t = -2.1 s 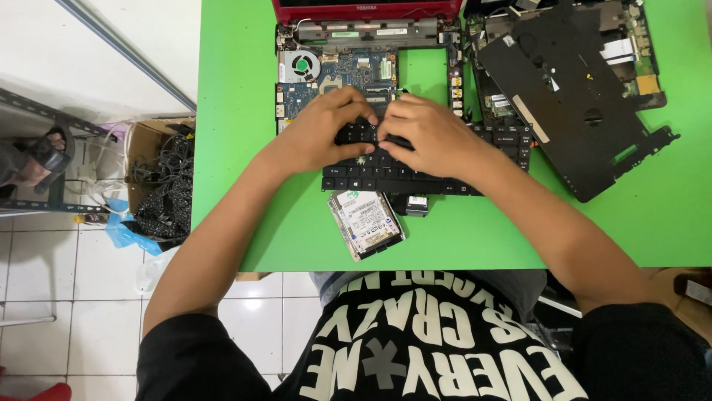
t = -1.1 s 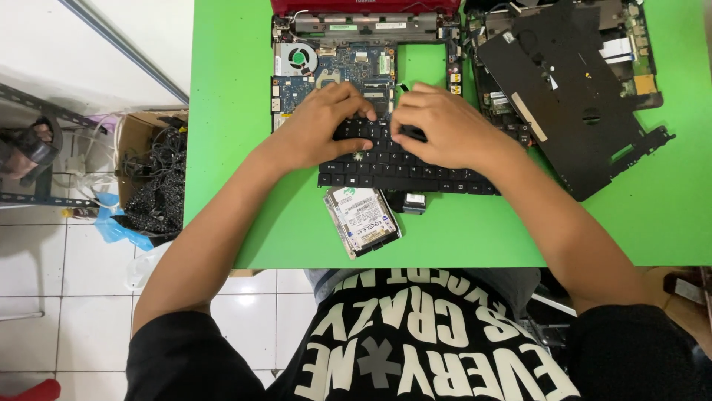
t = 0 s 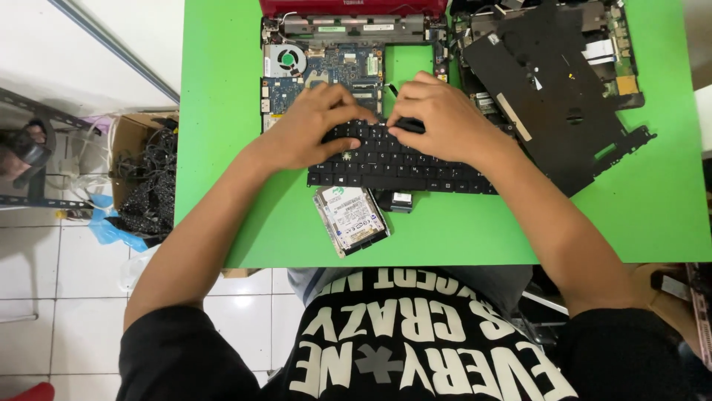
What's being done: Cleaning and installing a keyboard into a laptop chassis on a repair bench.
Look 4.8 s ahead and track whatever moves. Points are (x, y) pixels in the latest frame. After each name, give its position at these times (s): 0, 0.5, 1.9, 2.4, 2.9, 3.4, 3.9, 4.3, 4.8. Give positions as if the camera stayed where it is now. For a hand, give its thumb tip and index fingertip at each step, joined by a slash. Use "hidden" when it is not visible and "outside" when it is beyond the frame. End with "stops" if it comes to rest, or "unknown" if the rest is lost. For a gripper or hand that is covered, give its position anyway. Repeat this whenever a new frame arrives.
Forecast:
small black cleaning tool: (409, 125) (413, 128) (396, 144) (405, 142) (411, 129) (418, 129) (417, 131) (413, 130) (423, 129)
left hand: (358, 146)/(373, 121) (372, 162)/(374, 122) stops
right hand: (392, 132)/(395, 126) (399, 128)/(401, 123) (386, 140)/(389, 140) (394, 141)/(397, 141) (397, 130)/(401, 121) (406, 134)/(406, 134) (402, 130)/(408, 126) (401, 130)/(404, 124) (410, 131)/(412, 123)

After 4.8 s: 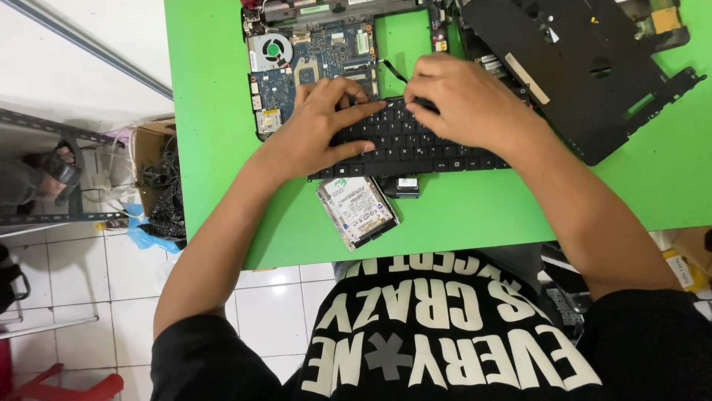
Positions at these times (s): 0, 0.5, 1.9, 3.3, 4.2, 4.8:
small black cleaning tool: (425, 105) (423, 116) (425, 107) (429, 101) (420, 104) (457, 95)
right hand: (410, 109)/(412, 100) (411, 119)/(416, 118) (410, 110)/(414, 105) (416, 109)/(416, 104) (404, 110)/(405, 103) (445, 106)/(449, 103)

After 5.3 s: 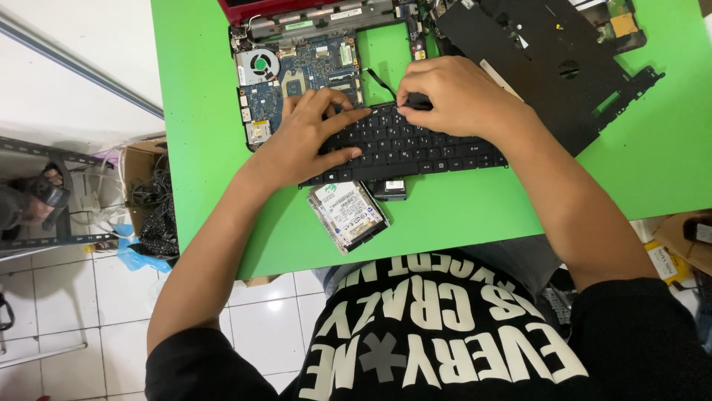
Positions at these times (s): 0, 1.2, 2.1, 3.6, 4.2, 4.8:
small black cleaning tool: (417, 101) (418, 111) (428, 124) (424, 128) (436, 122) (453, 108)
left hand: (359, 150)/(366, 111) (359, 150)/(366, 113) (390, 128)/(373, 102) (380, 128)/(381, 110) (378, 106)/(373, 107) (390, 126)/(385, 104)
right hand: (406, 109)/(406, 109) (407, 118)/(408, 115) (407, 123)/(406, 116) (408, 125)/(407, 117) (413, 119)/(411, 118) (431, 104)/(441, 102)

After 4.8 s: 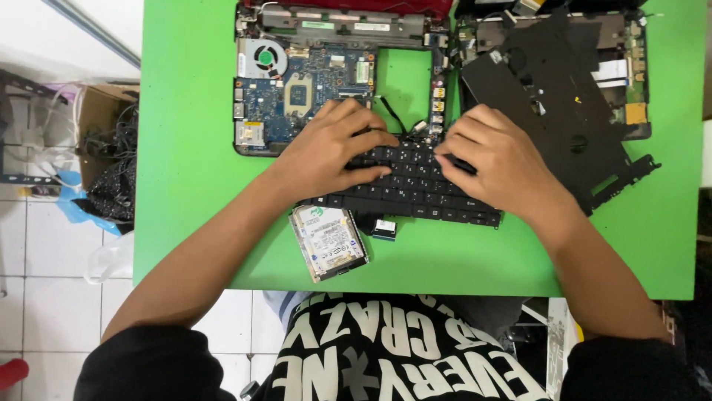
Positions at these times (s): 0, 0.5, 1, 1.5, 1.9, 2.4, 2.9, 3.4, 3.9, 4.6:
small black cleaning tool: (459, 164) (443, 176) (437, 173) (452, 162) (451, 159) (446, 167) (443, 170) (466, 154) (459, 153) (467, 164)
left hand: (391, 168)/(391, 145) (390, 169)/(393, 145) (387, 169)/(392, 145) (390, 164)/(397, 160) (387, 164)/(397, 161) (388, 164)/(396, 160) (388, 167)/(396, 161) (389, 165)/(400, 159) (388, 163)/(406, 156) (396, 188)/(411, 162)
right hand: (438, 153)/(448, 154) (421, 168)/(428, 164) (419, 167)/(425, 164) (437, 154)/(443, 153) (437, 150)/(443, 150) (431, 158)/(436, 156) (424, 163)/(432, 161) (445, 151)/(452, 147) (440, 146)/(446, 142) (451, 167)/(457, 162)

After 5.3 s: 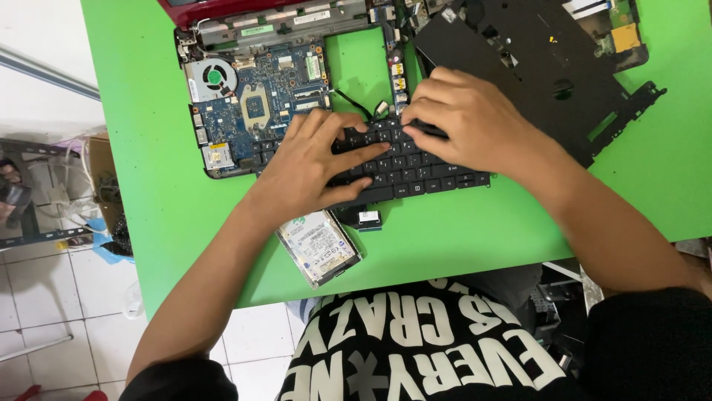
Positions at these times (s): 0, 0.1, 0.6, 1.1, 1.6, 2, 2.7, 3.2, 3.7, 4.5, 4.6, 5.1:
black laptop keyboard: (374, 160) (374, 162) (372, 159) (373, 159) (369, 161) (367, 163) (350, 160) stops
small black cleaning tool: (428, 129) (438, 124) (455, 116) (442, 127) (457, 122) (455, 121) (480, 99) (438, 122) (468, 110) (432, 134) (453, 126) (462, 117)
left hand: (371, 182)/(384, 144) (370, 181)/(384, 145) (377, 206)/(383, 142) (377, 206)/(377, 151) (369, 202)/(376, 151) (372, 204)/(378, 149) (357, 201)/(366, 133) (382, 194)/(394, 152) (384, 197)/(396, 157) (384, 201)/(394, 155) stops
right hand: (407, 130)/(408, 118) (420, 131)/(421, 119) (440, 126)/(443, 116) (426, 129)/(430, 124) (440, 132)/(447, 124) (439, 130)/(439, 126) (450, 93)/(455, 91) (415, 124)/(414, 113) (448, 112)/(447, 110) (413, 136)/(416, 126) (435, 135)/(437, 125) (445, 121)/(449, 113)

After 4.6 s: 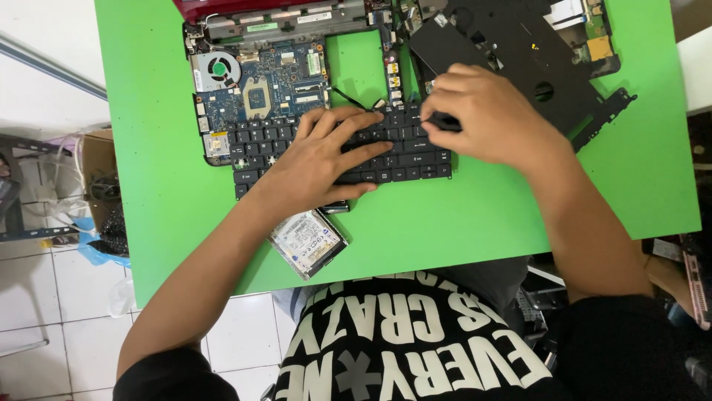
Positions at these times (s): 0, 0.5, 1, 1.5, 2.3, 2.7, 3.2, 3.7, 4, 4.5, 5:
small black cleaning tool: (444, 121) (452, 114) (462, 101) (449, 116) (462, 125) (454, 111) (461, 111) (444, 116) (428, 123) (452, 119) (428, 123)
right hand: (427, 130)/(429, 121) (436, 117)/(440, 110) (446, 102)/(448, 100) (433, 121)/(432, 118) (445, 134)/(445, 138) (436, 112)/(435, 112) (448, 118)/(444, 115) (427, 120)/(426, 118) (409, 127)/(411, 121) (438, 129)/(434, 124) (407, 124)/(409, 119)

